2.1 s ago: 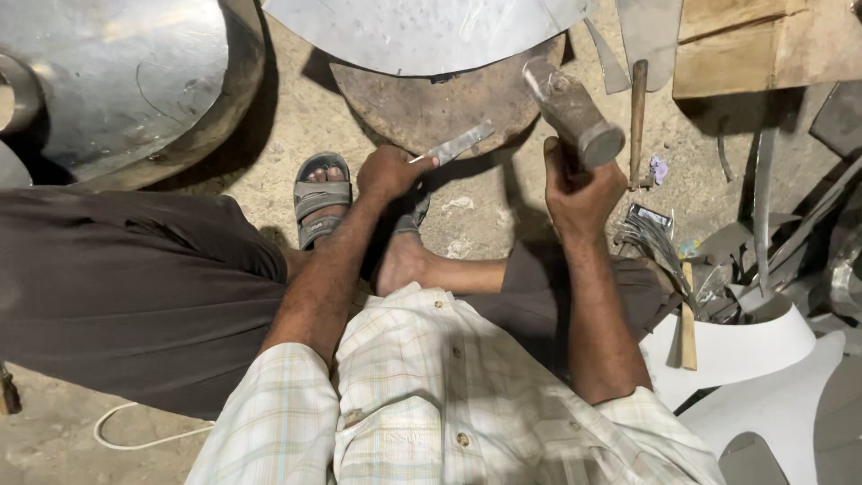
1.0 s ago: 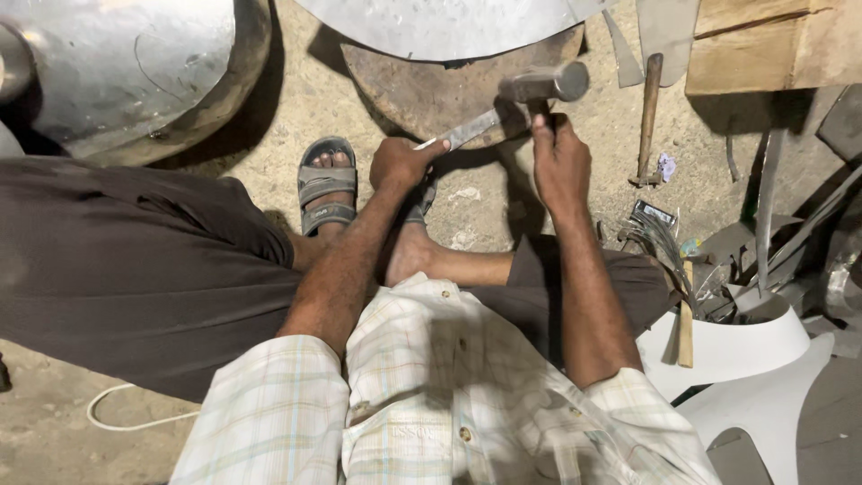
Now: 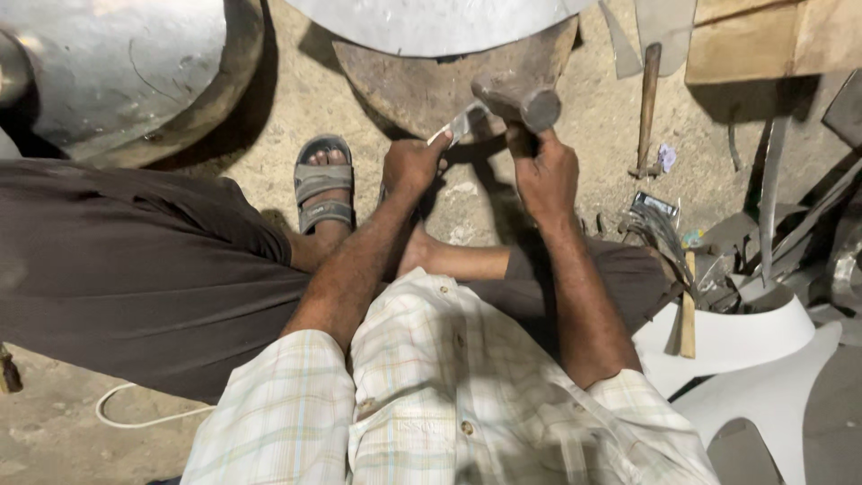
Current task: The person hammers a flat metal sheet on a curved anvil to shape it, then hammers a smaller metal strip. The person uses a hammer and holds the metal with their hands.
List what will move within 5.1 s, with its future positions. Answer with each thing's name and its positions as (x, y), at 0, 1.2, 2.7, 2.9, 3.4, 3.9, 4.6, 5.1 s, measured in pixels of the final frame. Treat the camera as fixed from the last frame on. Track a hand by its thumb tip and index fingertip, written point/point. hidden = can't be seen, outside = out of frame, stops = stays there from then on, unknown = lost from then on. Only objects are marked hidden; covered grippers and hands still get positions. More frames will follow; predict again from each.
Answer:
steel hammer with wooden handle: (519, 113) (536, 112) (533, 87) (553, 103) (537, 101) (518, 104) (543, 133) (545, 136)
small narrow metal strip: (458, 127) (445, 125) (467, 101) (470, 108) (469, 104) (488, 108) (470, 71) (461, 84)
left hand: (448, 136)/(439, 164) (413, 140)/(385, 163) (448, 107)/(431, 132) (442, 118)/(423, 144) (443, 114)/(425, 136) (472, 125)/(464, 146) (441, 86)/(434, 77) (475, 87)/(491, 74)
right hand: (507, 132)/(514, 128) (521, 123)/(522, 134) (533, 116)/(534, 117) (543, 119)/(543, 127) (539, 121)/(541, 124) (525, 122)/(529, 125) (536, 147)/(525, 164) (527, 149)/(522, 158)

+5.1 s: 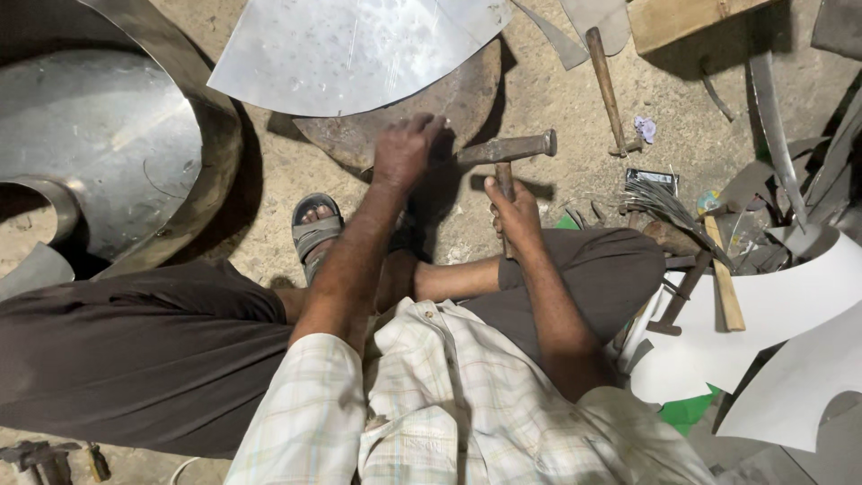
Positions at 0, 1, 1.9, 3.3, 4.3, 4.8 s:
steel hammer with wooden handle: (504, 164) (496, 148) (465, 125) hidden hidden hidden
small narrow metal strip: (410, 144) (411, 161) (412, 162) outside outside outside
left hand: (429, 139)/(440, 124) (388, 180)/(366, 190) (393, 182)/(379, 200) outside outside outside
right hand: (490, 181)/(492, 190) (493, 173)/(493, 186) (467, 153)/(478, 161) outside outside outside

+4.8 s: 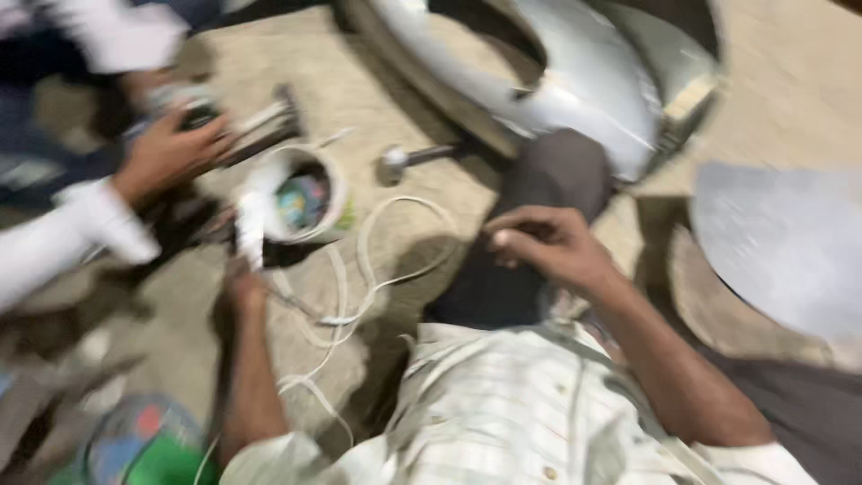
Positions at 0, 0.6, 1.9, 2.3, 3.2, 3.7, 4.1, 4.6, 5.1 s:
steel hammer with wooden handle: hidden outside (761, 396) (761, 423) (755, 345) (703, 331) (700, 334) (762, 364) outside
fan-shaped dimpled metal sheet: (788, 242) (788, 242) (763, 214) (790, 214) (733, 213) (737, 209) (739, 209) (721, 206) (708, 210)
left hand: (249, 247)/(235, 257) (554, 96)/(571, 77) (726, 183)/(704, 167) (776, 156)/(759, 147) (755, 106)/(736, 94) (734, 113)/(714, 109) (720, 121)/(707, 113) (725, 112)/(708, 105) (723, 125)/(677, 118)
right hand: (497, 237)/(486, 229) (683, 398)/(706, 368) (744, 383)/(735, 386) (724, 416)/(718, 415) (735, 344)/(727, 347) (680, 334)/(682, 345) (676, 333)/(687, 341) (755, 351)/(743, 357) outside

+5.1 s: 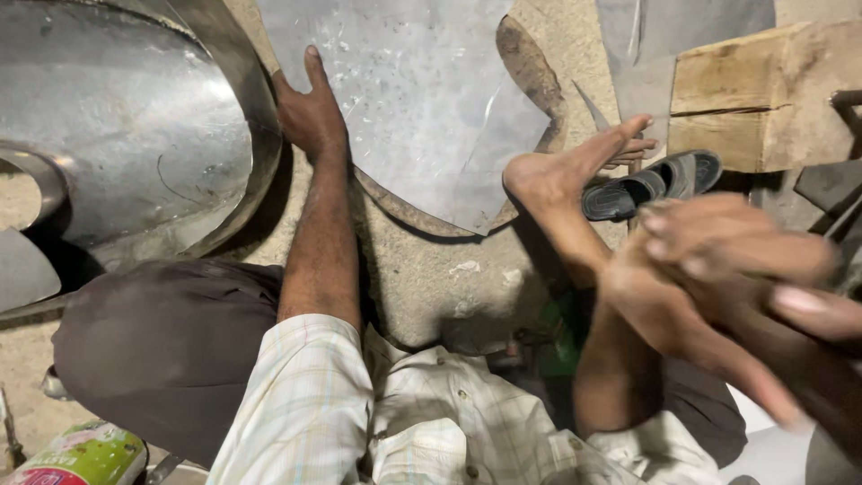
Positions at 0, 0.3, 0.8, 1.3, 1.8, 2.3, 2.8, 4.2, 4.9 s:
steel hammer with wooden handle: (795, 344) (550, 124) (513, 113) (486, 110) (539, 156) (488, 173) (767, 312) (510, 108) (576, 91)
fan-shaped dimpled metal sheet: (411, 94) (401, 101) (404, 89) (405, 90) (404, 88) (420, 81) (423, 98) (436, 107) (422, 111)
left hand: (312, 50)/(276, 69) (318, 47)/(277, 58) (330, 50)/(274, 50) (327, 45)/(269, 44) (325, 44)/(278, 44) (333, 29)/(292, 32) (349, 103)/(299, 108) (384, 50)/(342, 6) (369, 58)/(329, 24)
right hand: (727, 370)/(687, 252) (545, 176)/(521, 182) (492, 143)/(490, 162) (467, 145)/(483, 148) (502, 173)/(539, 155) (466, 202)/(474, 196) (689, 283)/(645, 184) (498, 131)/(513, 124) (538, 137)/(555, 124)

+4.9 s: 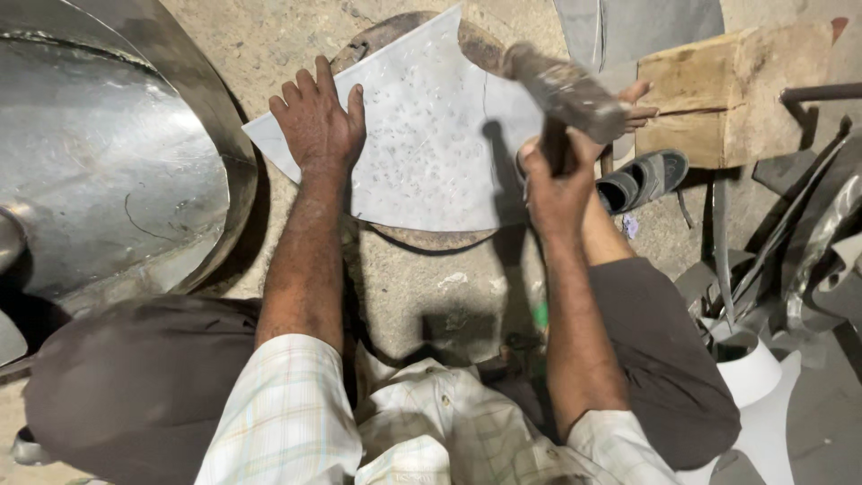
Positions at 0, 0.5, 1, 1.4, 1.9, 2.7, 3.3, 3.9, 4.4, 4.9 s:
steel hammer with wooden handle: (560, 108) (504, 105) (484, 92) (581, 113) (503, 75) (590, 98) (632, 140) (519, 110) (583, 164) (615, 191)
fan-shaped dimpled metal sheet: (411, 132) (418, 130) (420, 131) (437, 136) (436, 135) (425, 130) (411, 134) (414, 132) (403, 133) (403, 137)
left hand: (356, 85)/(313, 54) (371, 100)/(323, 65) (377, 96)/(328, 60) (389, 121)/(337, 91) (392, 120)/(343, 87) (375, 86)/(337, 44) (366, 102)/(328, 61) (366, 95)/(327, 55) (354, 82)/(323, 42) (351, 83)/(321, 48)
right hand: (529, 152)/(542, 138) (484, 132)/(495, 127) (482, 116)/(485, 127) (529, 132)/(526, 125) (485, 101)/(491, 114) (557, 138)/(541, 151) (581, 166)/(562, 156) (507, 130)/(506, 143) (523, 170)/(532, 153) (547, 197)/(560, 168)

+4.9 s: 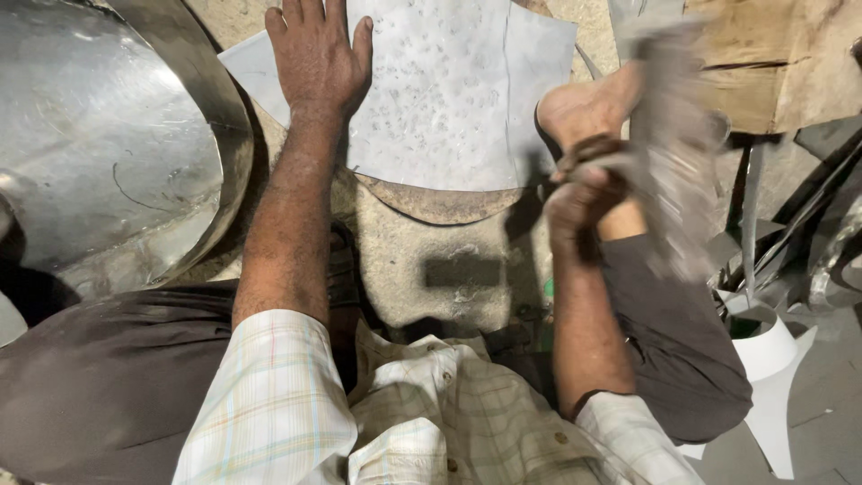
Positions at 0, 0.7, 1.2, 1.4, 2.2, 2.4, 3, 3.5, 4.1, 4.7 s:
steel hammer with wooden handle: (663, 155) (543, 127) (516, 144) (715, 175) (812, 340) (535, 142) (549, 100) (502, 105) (530, 102) (514, 81)
fan-shaped dimpled metal sheet: (420, 88) (419, 80) (408, 97) (411, 100) (438, 107) (427, 101) (428, 99) (431, 99) (443, 105) (442, 101)
left hand: (363, 22)/outside (362, 24)/outside (358, 35)/outside (359, 36)/outside (374, 70)/(317, 37) (375, 64)/(315, 25) (380, 61)/(321, 18) (380, 60)/(325, 13) (394, 76)/(340, 35) (388, 77)/(350, 33)
right hand: (585, 160)/(598, 126) (526, 183)/(523, 169) (518, 162)/(515, 159) (659, 223)/(621, 194) (745, 322)/(761, 238) (502, 162)/(525, 140) (506, 143)/(519, 126) (495, 136)/(523, 104) (505, 138)/(525, 113) (485, 145)/(494, 131)

